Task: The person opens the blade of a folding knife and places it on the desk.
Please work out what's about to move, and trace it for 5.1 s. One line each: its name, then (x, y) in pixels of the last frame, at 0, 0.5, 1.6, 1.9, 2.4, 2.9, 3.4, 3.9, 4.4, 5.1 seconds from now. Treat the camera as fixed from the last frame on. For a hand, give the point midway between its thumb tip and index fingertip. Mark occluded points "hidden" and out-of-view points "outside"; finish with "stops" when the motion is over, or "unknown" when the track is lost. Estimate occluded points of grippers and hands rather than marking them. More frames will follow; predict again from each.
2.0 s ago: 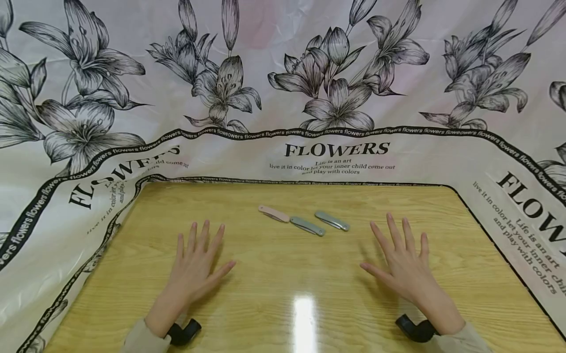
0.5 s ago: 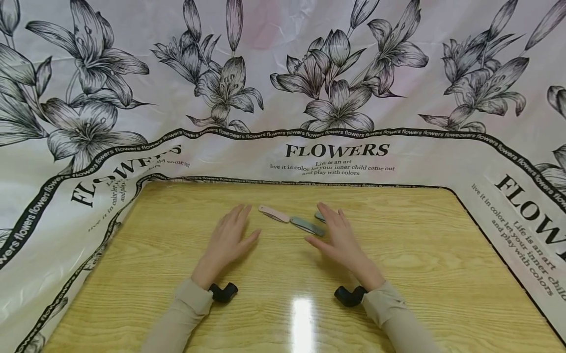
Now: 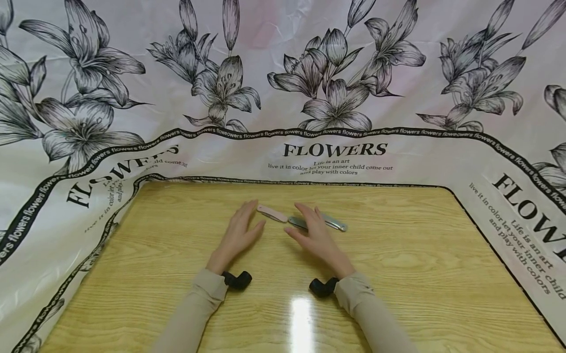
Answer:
pink folding knife: (272, 214) (272, 214) (269, 219) (267, 221) (274, 225) (282, 237) (288, 242) (286, 243) (284, 245) (291, 247)
left hand: (266, 210) (269, 207) (270, 217) (272, 221) (272, 222) (279, 231) (283, 237) (282, 238) (280, 236) (287, 249)
right hand: (295, 215) (281, 214) (281, 220) (284, 222) (290, 227) (300, 238) (306, 246) (305, 246) (302, 250) (312, 241)

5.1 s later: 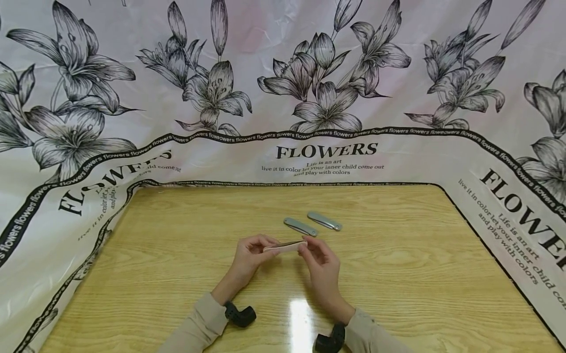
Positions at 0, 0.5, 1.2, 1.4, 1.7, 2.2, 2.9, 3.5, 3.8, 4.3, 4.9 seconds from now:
pink folding knife: (285, 247) (289, 255) (283, 268) (281, 264) (278, 253) (280, 254) (284, 256) stops
right hand: (307, 241) (306, 238) (294, 246) (295, 245) (295, 244) (289, 249) (294, 249) (296, 248) (294, 251) (294, 249) (301, 246)

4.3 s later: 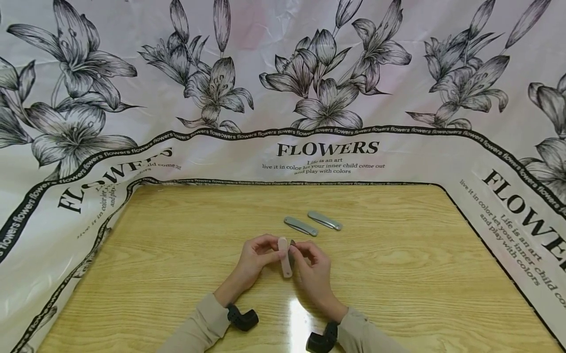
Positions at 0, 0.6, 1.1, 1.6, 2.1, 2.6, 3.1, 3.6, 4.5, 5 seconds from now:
pink folding knife: (285, 258) (284, 257) (284, 258) (283, 260) (283, 257) (282, 249) (281, 242) (279, 236) (286, 240) (286, 247)
left hand: (288, 247) (285, 243) (284, 239) (283, 239) (279, 237) (270, 232) (264, 229) (258, 228) (265, 235) (265, 242)
right hand: (295, 247) (302, 244) (301, 244) (300, 244) (307, 242) (315, 239) (318, 237) (315, 241) (322, 242) (324, 245)

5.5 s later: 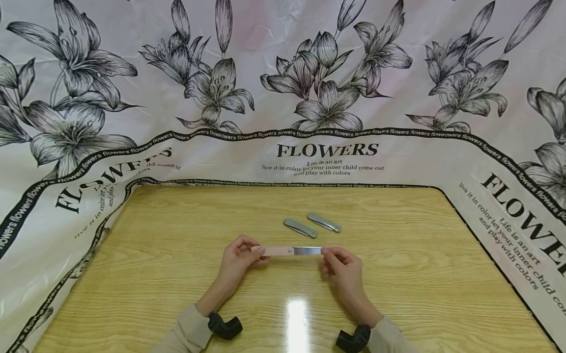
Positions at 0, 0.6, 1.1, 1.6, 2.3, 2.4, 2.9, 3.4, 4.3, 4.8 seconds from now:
left hand: (267, 247) (268, 253) (268, 257) (269, 256) (270, 256) (270, 256) (270, 250) (268, 232) (286, 220) (287, 224)
right hand: (326, 249) (323, 260) (322, 262) (324, 261) (326, 262) (326, 261) (330, 248) (318, 233) (307, 228) (307, 230)

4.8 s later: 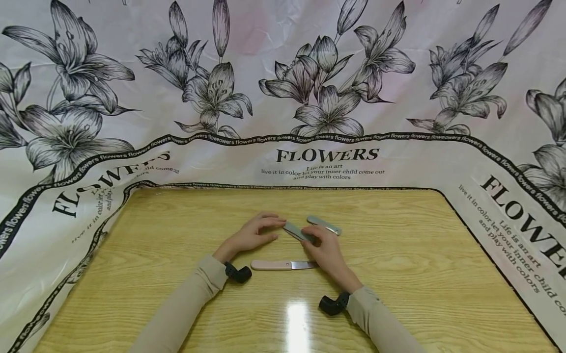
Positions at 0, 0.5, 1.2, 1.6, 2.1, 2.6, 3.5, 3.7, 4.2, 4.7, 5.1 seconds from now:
green folding knife: (298, 233) (287, 235) (287, 236) (287, 235) (284, 236) (281, 244) (278, 244) (278, 247) (284, 258) stops
left hand: (286, 229) (282, 231) (281, 230) (278, 227) (277, 229) (276, 234) (276, 230) (278, 234) (286, 242) stops
right hand: (306, 235) (300, 239) (301, 240) (301, 240) (301, 242) (297, 251) (291, 256) (292, 256) stops

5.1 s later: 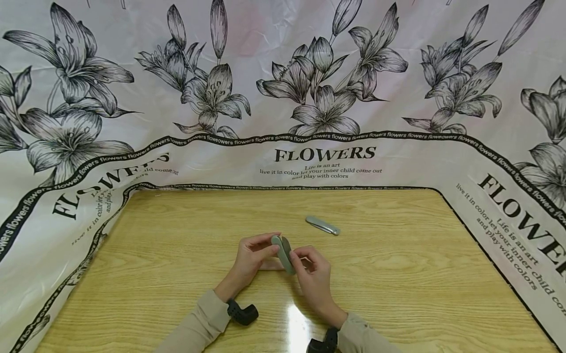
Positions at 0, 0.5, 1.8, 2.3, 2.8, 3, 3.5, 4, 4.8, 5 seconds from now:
green folding knife: (284, 255) (285, 258) (287, 263) (283, 259) (283, 260) (283, 260) (282, 253) (281, 244) (279, 236) (277, 234)
left hand: (284, 241) (287, 243) (285, 244) (277, 235) (277, 235) (277, 235) (272, 232) (266, 227) (257, 225) (256, 225)
right hand: (295, 254) (295, 254) (300, 251) (305, 247) (309, 244) (309, 244) (311, 241) (317, 237) (313, 241) (311, 243)

